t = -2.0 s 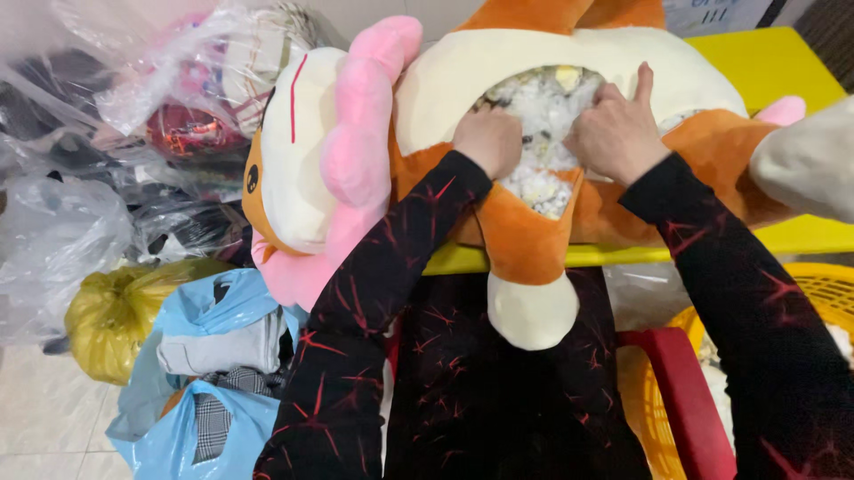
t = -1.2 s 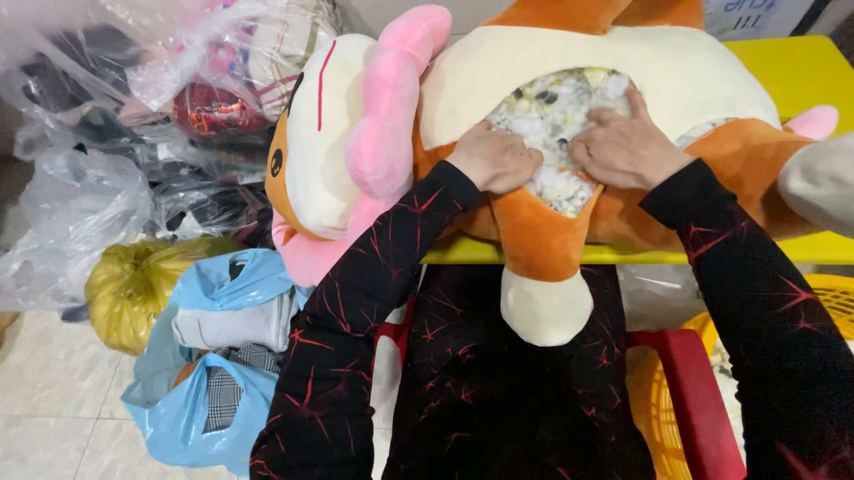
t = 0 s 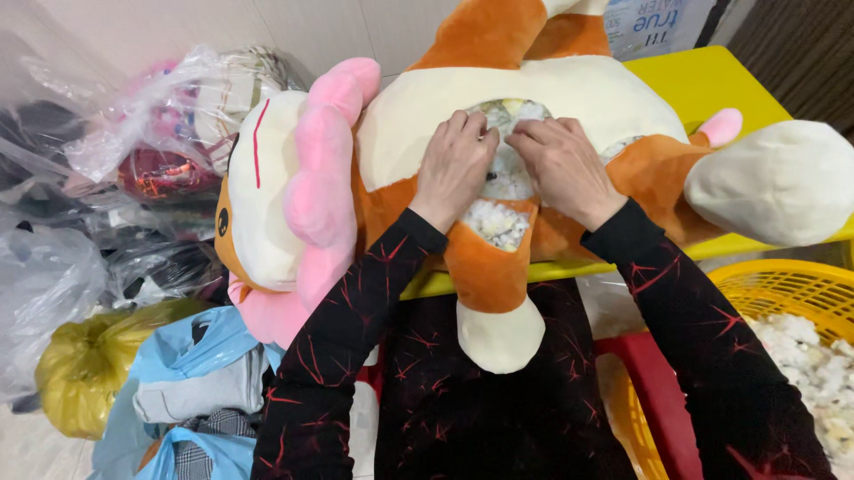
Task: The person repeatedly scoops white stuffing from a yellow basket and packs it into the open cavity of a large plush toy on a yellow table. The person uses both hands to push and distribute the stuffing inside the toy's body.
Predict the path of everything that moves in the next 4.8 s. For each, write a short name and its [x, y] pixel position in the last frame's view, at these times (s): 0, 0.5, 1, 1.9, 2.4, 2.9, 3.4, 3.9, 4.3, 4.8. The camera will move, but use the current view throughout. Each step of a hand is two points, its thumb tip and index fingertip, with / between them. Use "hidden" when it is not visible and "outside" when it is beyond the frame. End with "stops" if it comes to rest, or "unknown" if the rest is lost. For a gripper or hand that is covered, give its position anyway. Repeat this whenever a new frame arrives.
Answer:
large orange and cream plush lion with pink mane: [480, 153] [480, 153] [480, 153] [480, 153] [480, 153] [480, 153] [480, 153] [472, 153] [475, 158] [461, 149]
left hand: [486, 150]/[487, 140] [455, 170]/[455, 155] [447, 182]/[448, 169] [459, 187]/[441, 146] [480, 167]/[487, 161] [490, 185]/[495, 163] [472, 173]/[485, 160] [482, 301]/[495, 201] [481, 298]/[483, 247] [467, 211]/[473, 189]
right hand: [527, 160]/[508, 136] [485, 188]/[483, 167] [515, 190]/[504, 170] [483, 136]/[486, 114] [546, 118]/[547, 101] [536, 175]/[578, 178] [503, 185]/[507, 161] [497, 288]/[501, 208] [499, 290]/[495, 250] [512, 221]/[508, 181]

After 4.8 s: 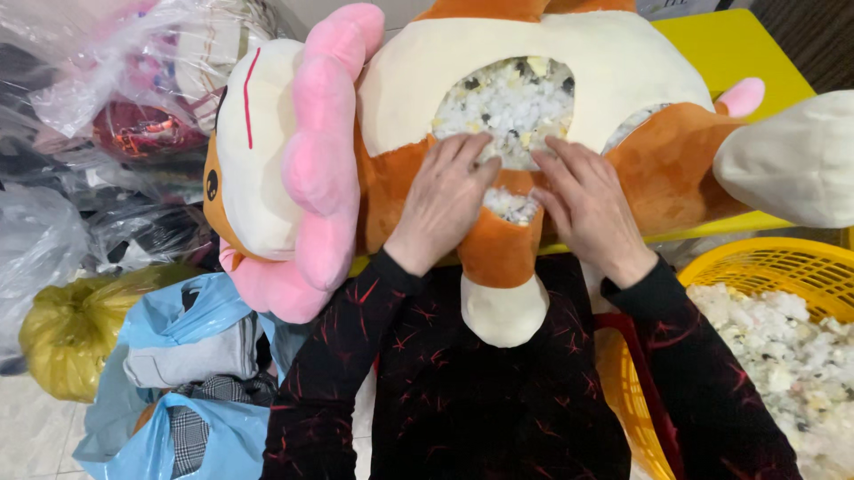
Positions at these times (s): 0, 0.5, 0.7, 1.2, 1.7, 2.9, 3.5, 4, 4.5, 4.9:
left hand: [487, 186]/[495, 162] [468, 136]/[468, 140] [487, 132]/[497, 122] [494, 128]/[495, 116] [504, 131]/[497, 101] [472, 110]/[476, 102] [513, 133]/[512, 112] [508, 144]/[535, 104] [507, 147]/[494, 148] [510, 134]/[511, 107]
right hand: [536, 199]/[535, 155] [584, 136]/[595, 139] [562, 145]/[561, 109] [534, 137]/[539, 122] [535, 127]/[531, 84] [561, 105]/[560, 98] [538, 130]/[537, 109] [571, 111]/[569, 104] [575, 131]/[588, 131] [538, 142]/[542, 96]

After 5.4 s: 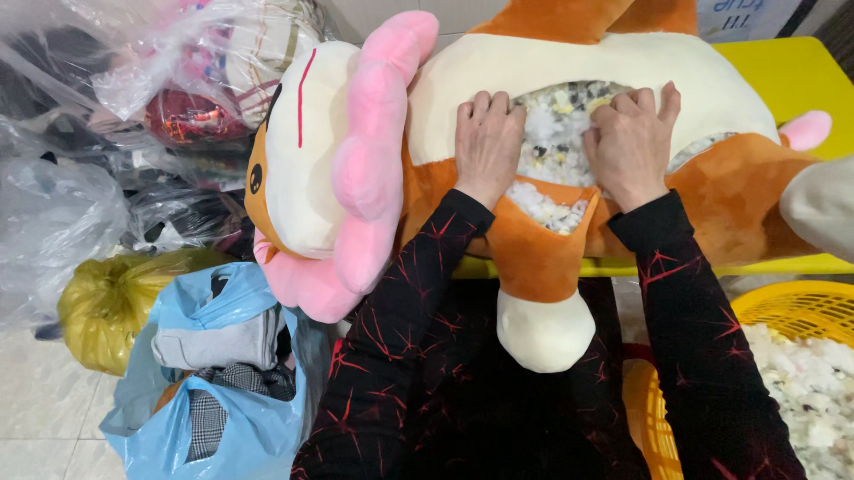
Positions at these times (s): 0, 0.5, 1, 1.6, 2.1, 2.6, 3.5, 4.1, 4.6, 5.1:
handful of white stuffing: hidden hidden hidden hidden hidden hidden hidden [814, 462] outside [554, 129]
left hand: [518, 125]/[519, 123] [583, 192]/[597, 110] [555, 150]/[565, 129] [509, 161]/[512, 152] [522, 162]/[539, 114] [553, 183]/[557, 131] [777, 468]/[801, 456] [811, 473]/[837, 423] outside [529, 131]/[544, 116]
right hand: [588, 131]/[596, 131] [598, 178]/[611, 157] [597, 168]/[611, 130] [599, 171]/[608, 167] [572, 165]/[577, 123] [590, 195]/[600, 136] [717, 447]/[723, 429] outside/[813, 443] outside [564, 141]/[567, 108]

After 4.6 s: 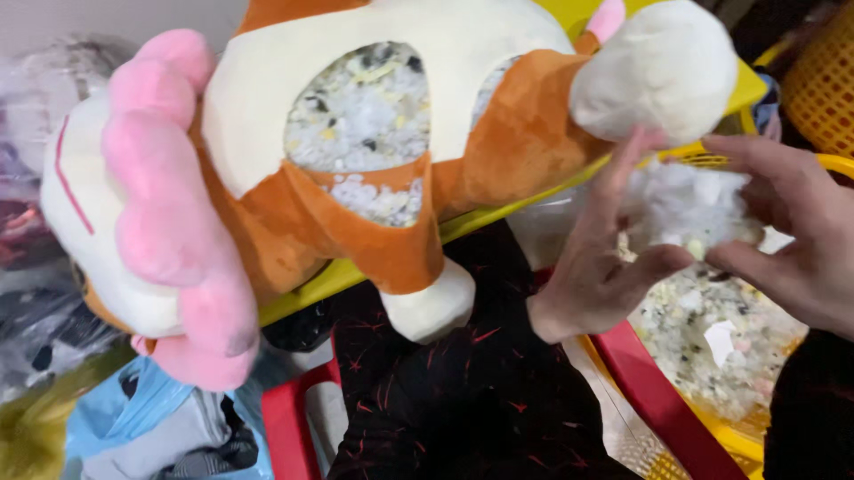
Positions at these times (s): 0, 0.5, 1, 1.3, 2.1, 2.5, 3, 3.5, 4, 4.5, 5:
handful of white stuffing: [687, 207] [353, 115] [363, 90] [362, 106] [371, 105] [367, 109] [370, 101] [369, 106] [361, 114] [368, 113] [343, 84]
left hand: [691, 258]/[625, 146] [332, 126]/[337, 107] [368, 124]/[360, 73] [327, 132]/[331, 137] [347, 141]/[351, 140] [355, 150]/[332, 125] [377, 145]/[360, 131] [364, 160]/[363, 132] [375, 166]/[352, 144] [377, 191]/[363, 144] [289, 86]/[251, 44]
right hand: [704, 247]/[718, 136] [374, 121]/[356, 89] [392, 126]/[376, 81] [408, 118]/[411, 115] [412, 121]/[411, 116] [412, 127]/[415, 105] [394, 128]/[407, 108] [400, 142]/[406, 109] [399, 148]/[406, 129] [403, 153]/[402, 132] [431, 12]/outside

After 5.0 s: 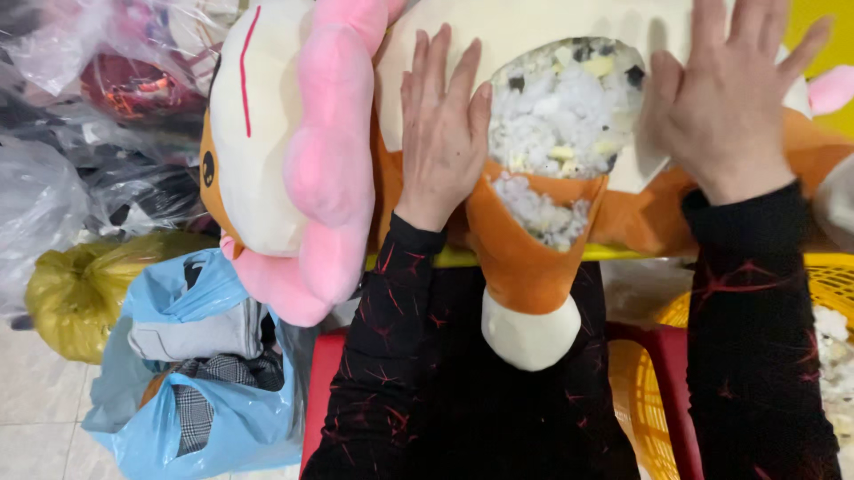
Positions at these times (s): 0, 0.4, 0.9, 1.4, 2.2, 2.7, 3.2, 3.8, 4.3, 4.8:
large orange and cream plush lion with pink mane: [527, 109] [517, 126] [515, 135] [519, 160] [507, 138] [520, 127] [510, 172] [491, 213] [501, 165] [503, 184]
left hand: [492, 95]/[478, 42] [492, 133]/[444, 50] [481, 120]/[432, 54] [482, 141]/[439, 82] [470, 268]/[437, 248] [493, 250]/[563, 247] [521, 303]/[541, 293] [557, 342]/[575, 332] [531, 297]/[558, 234] [300, 229]/[303, 165]
right hand: [671, 73]/outside [612, 148]/[669, 85] [610, 158]/[668, 83] [649, 150]/[687, 96] [594, 65]/[612, 39] unknown

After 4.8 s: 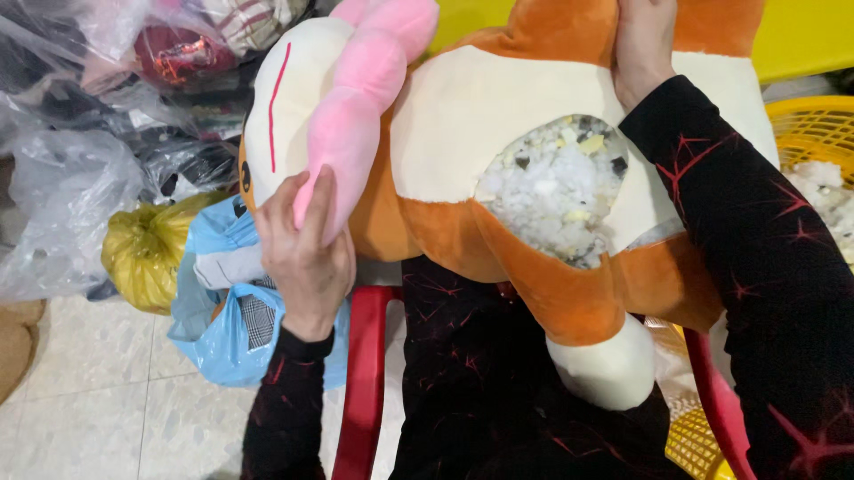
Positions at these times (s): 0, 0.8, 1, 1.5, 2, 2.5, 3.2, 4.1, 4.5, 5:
large orange and cream plush lion with pink mane: [527, 167] [535, 194] [538, 180] [530, 196] [529, 176] [546, 166] [529, 185] [527, 200] [524, 183] [523, 198]
left hand: [331, 223]/[331, 165] [549, 91]/[496, 34] [563, 49]/[524, 37] [556, 77]/[520, 97] [557, 44]/[507, 68] [561, 146]/[566, 126] [553, 214]/[544, 155] [508, 164]/[478, 92] [492, 110]/[462, 75] [578, 53]/[542, 35]

